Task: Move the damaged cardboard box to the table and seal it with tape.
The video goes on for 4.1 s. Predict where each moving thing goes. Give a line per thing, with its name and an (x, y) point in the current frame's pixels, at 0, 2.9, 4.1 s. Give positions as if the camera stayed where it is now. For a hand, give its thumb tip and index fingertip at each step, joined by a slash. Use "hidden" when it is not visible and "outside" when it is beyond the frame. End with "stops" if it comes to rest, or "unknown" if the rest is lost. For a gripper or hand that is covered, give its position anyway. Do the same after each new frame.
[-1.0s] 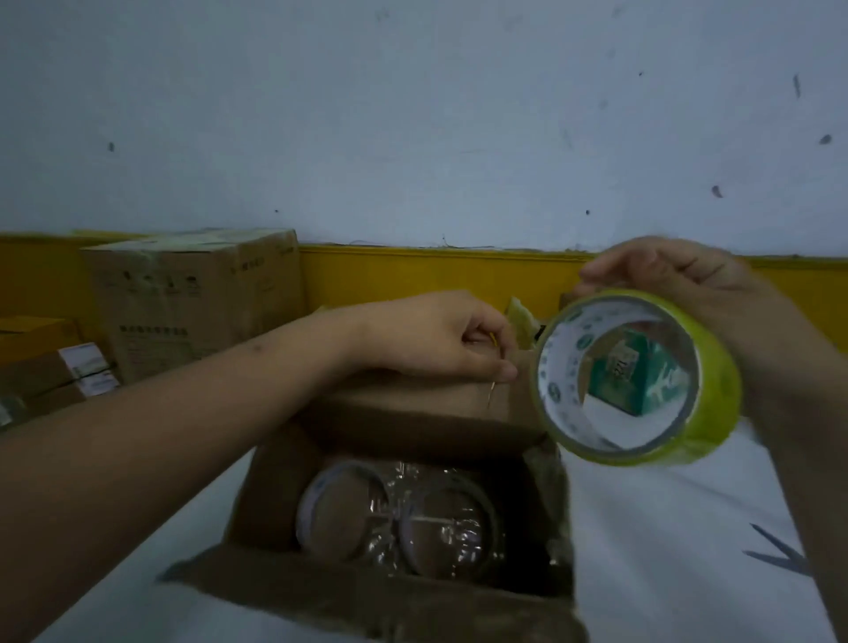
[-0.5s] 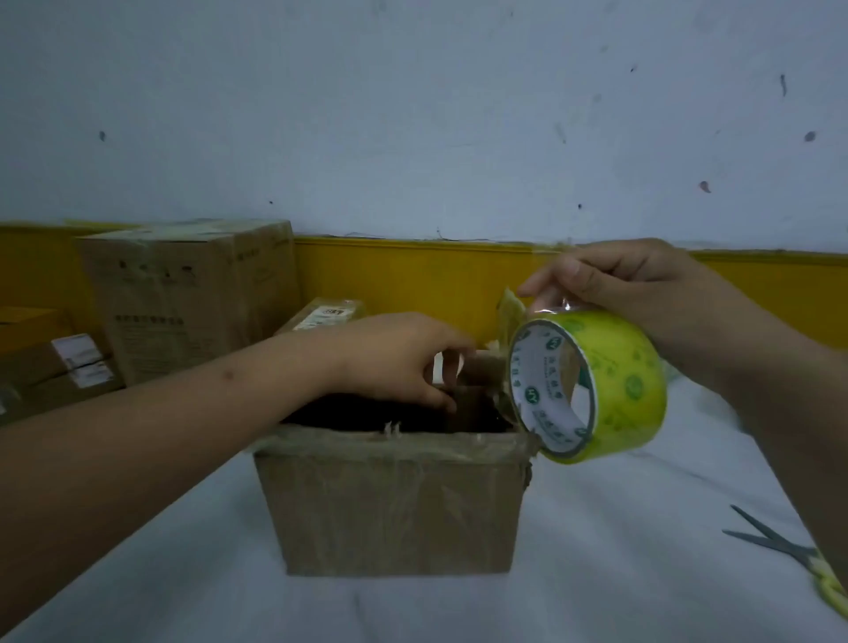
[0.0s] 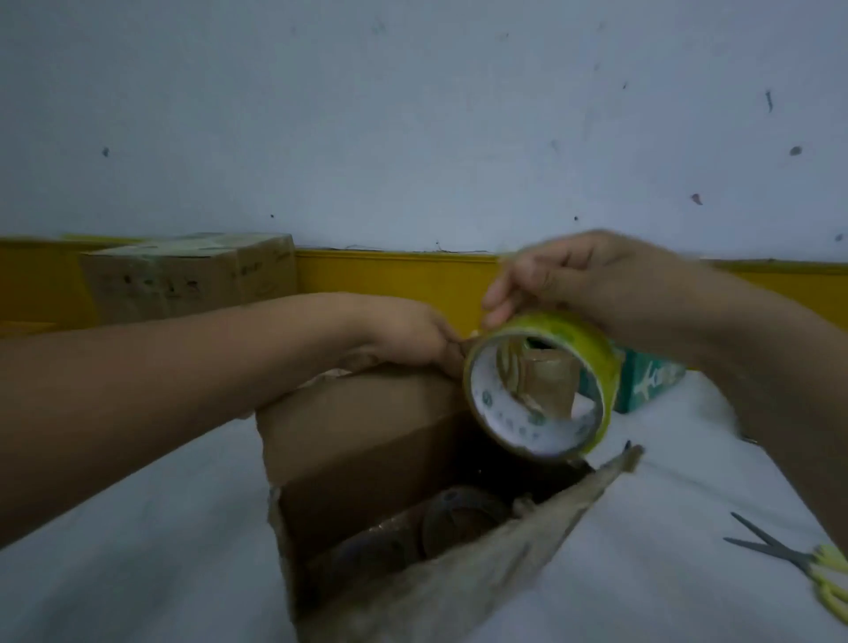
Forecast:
damaged brown cardboard box: (417, 504) (529, 469) (533, 475)
yellow packing tape roll: (541, 387) (593, 628) outside
left hand: (477, 371)/(471, 380) (493, 555)/(491, 545) (529, 576)/(543, 576)
right hand: (516, 268)/(490, 306) (393, 526)/(412, 569) (494, 540)/(486, 547)

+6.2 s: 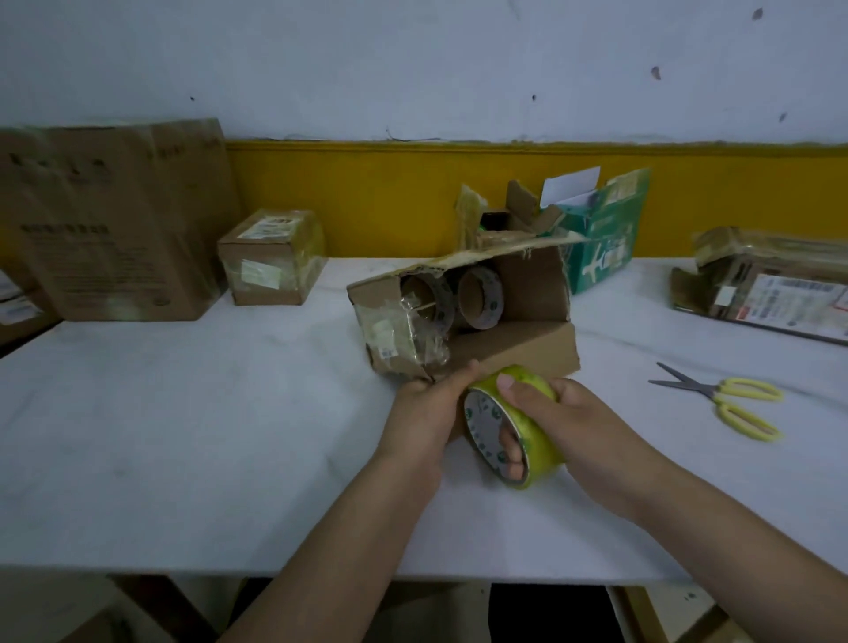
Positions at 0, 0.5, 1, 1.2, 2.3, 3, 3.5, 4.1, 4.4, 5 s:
damaged brown cardboard box: (466, 316) (476, 281) (464, 269) (460, 266) (430, 280) (410, 273) stops
yellow packing tape roll: (511, 427) (490, 407) (473, 375) (471, 374) (482, 229) (449, 205) (439, 232) (444, 278) (437, 297) (491, 349)
left hand: (481, 362)/(481, 381) (450, 305)/(473, 320) (449, 294)/(462, 308) (425, 293)/(447, 338) (417, 247)/(431, 254) (404, 216)/(385, 262) (442, 212)/(420, 247) (390, 207)/(374, 241) (426, 232)/(390, 249) (495, 261)/(507, 228)
right hand: (492, 375)/(495, 431) (472, 352)/(469, 397) (462, 336)/(457, 374) (464, 320)/(450, 346) (488, 228)/(455, 278) (472, 199)/(445, 269) (441, 212)/(423, 270) (426, 259)/(442, 311) (434, 273)/(439, 317) (567, 320)/(565, 322)

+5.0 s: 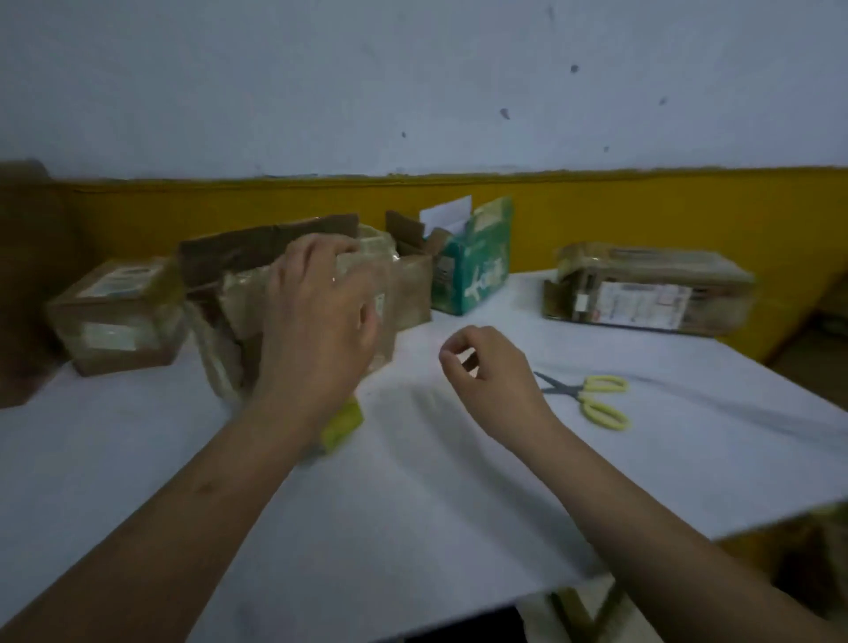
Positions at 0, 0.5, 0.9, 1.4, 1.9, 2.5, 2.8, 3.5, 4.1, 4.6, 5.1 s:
yellow packing tape roll: (334, 424) (334, 424) (334, 424) (325, 390) (295, 385) (296, 406) (297, 407) (291, 407) (297, 413) (294, 409) (295, 405)
yellow-handled scissors: (580, 392) (587, 395) (573, 397) (311, 257) (237, 270) (287, 264) (347, 338) (322, 327) (415, 403) (397, 409) (397, 409)
left hand: (364, 302)/(371, 269) (457, 336)/(468, 323) (468, 358)/(488, 349) (298, 353)/(289, 391) (292, 335)/(249, 357) (299, 359)/(277, 355) (300, 363)/(286, 353) (301, 361)/(300, 363) stops
right hand: (443, 350)/(443, 351) (588, 399)/(599, 406) (583, 406)/(614, 405) (319, 289)/(323, 256) (254, 292)/(259, 263) (289, 284)/(297, 296) (349, 358)/(357, 359) (343, 340)/(342, 341) (438, 412)/(452, 398) (238, 274)/(217, 259) (247, 302)/(222, 288)

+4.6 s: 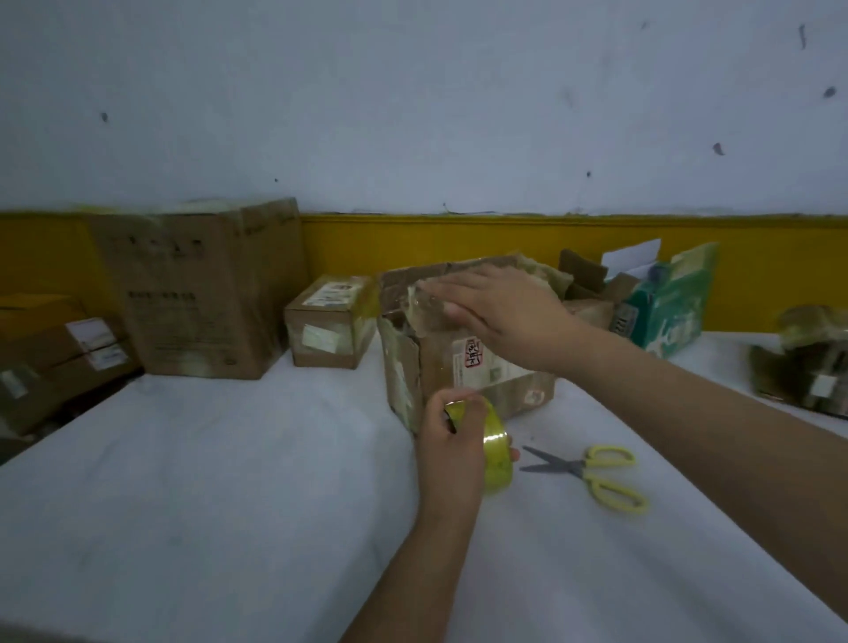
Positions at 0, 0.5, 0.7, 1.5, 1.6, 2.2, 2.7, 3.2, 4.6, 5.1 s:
yellow packing tape roll: (482, 444) (486, 443) (486, 443) (500, 459) (495, 462) (444, 455) (444, 497) (463, 472) (404, 406) (405, 416)
left hand: (482, 395)/(481, 398) (480, 398)/(482, 396) (480, 399)/(482, 397) (492, 407)/(502, 404) (496, 415)/(504, 411) (435, 341)/(406, 338) (467, 351)/(432, 380) (490, 355)/(452, 378) (458, 402)/(463, 353) (457, 387)/(448, 340)
right hand: (444, 305)/(423, 289) (439, 329)/(417, 313) (436, 338)/(412, 320) (478, 397)/(474, 385) (480, 401)/(483, 401) (442, 418)/(449, 420) (446, 420)/(447, 426) (482, 401)/(483, 404) (497, 342)/(496, 351) (477, 341)/(497, 309)

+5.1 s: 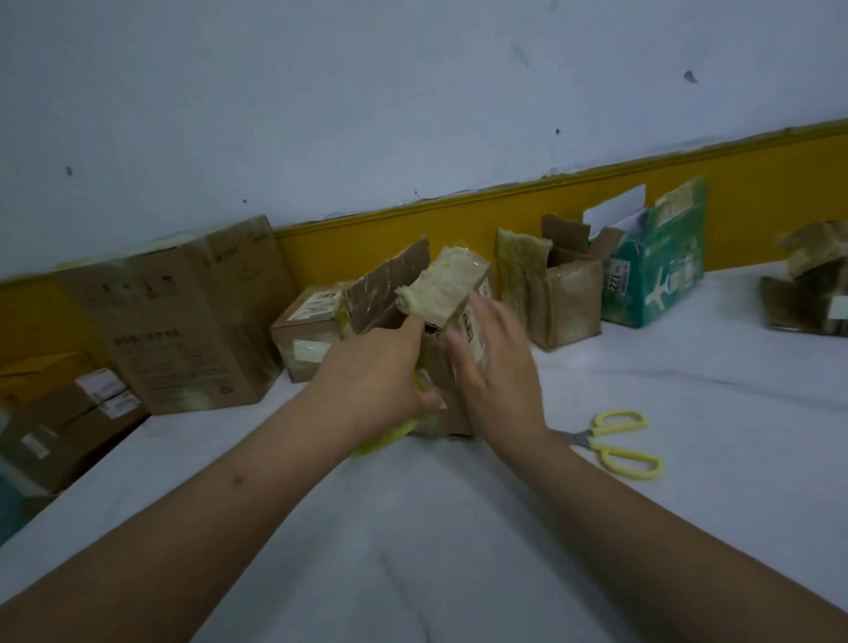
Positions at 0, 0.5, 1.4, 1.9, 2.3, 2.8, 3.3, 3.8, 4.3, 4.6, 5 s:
damaged brown cardboard box: (431, 338) (422, 342) (423, 349) (425, 351) (409, 365) (445, 362) (458, 331) stops
yellow packing tape roll: (391, 418) (373, 400) (343, 370) (330, 379) (323, 364) (377, 387) (439, 359) (423, 372) (413, 353) (411, 350) (388, 347)
yellow-handled scissors: (590, 440) (590, 440) (590, 440) (590, 440) (590, 440) (590, 440) (591, 439) (572, 419) (480, 409) (475, 389) (454, 381)
left hand: (441, 379)/(425, 332) (435, 381)/(419, 337) (394, 372)/(360, 369) (353, 398)/(331, 395) (357, 371)/(330, 363) (416, 381)/(391, 382) (461, 370)/(445, 365) (465, 366)/(444, 331) (457, 348)/(454, 323) (452, 344)/(450, 314) (429, 345)/(429, 316)
right hand: (454, 328)/(472, 290) (416, 344)/(421, 292) (380, 364)/(365, 321) (381, 361)/(427, 357) (386, 372)/(422, 373) (422, 376)/(441, 376) (605, 450)/(596, 418) (575, 445)/(600, 422) (471, 405)/(463, 444) (465, 401)/(455, 420) (446, 387)/(432, 416)

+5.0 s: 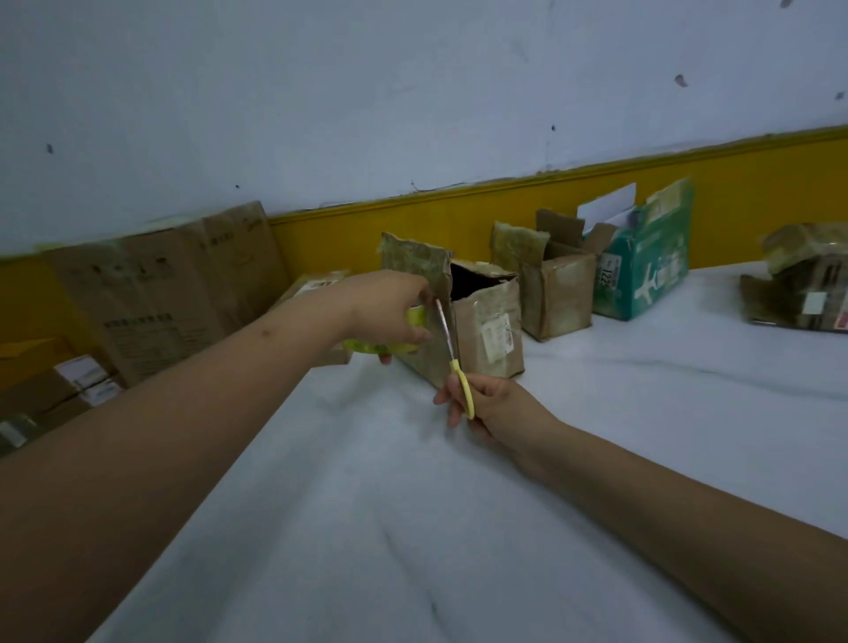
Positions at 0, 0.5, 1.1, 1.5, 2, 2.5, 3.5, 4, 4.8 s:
yellow packing tape roll: (390, 333) (331, 405) (314, 452) outside outside outside hidden hidden hidden
yellow-handled scissors: (456, 366) (468, 423) (453, 437) stops
left hand: (431, 330)/(430, 303) (360, 382)/(350, 371) (309, 425)/(314, 400) (227, 541)/(222, 491) (241, 641)/(202, 579) (265, 539)/(256, 481) (430, 313)/(407, 289) (474, 313)/(422, 285) (463, 310)/(403, 255)
right hand: (448, 372)/(433, 401) (483, 413)/(485, 419) (314, 387)/(319, 395) (231, 479)/(251, 487) (243, 591)/(259, 595) (290, 536)/(300, 477) (476, 310)/(476, 309) (472, 331)/(477, 327) (470, 331)/(473, 283)

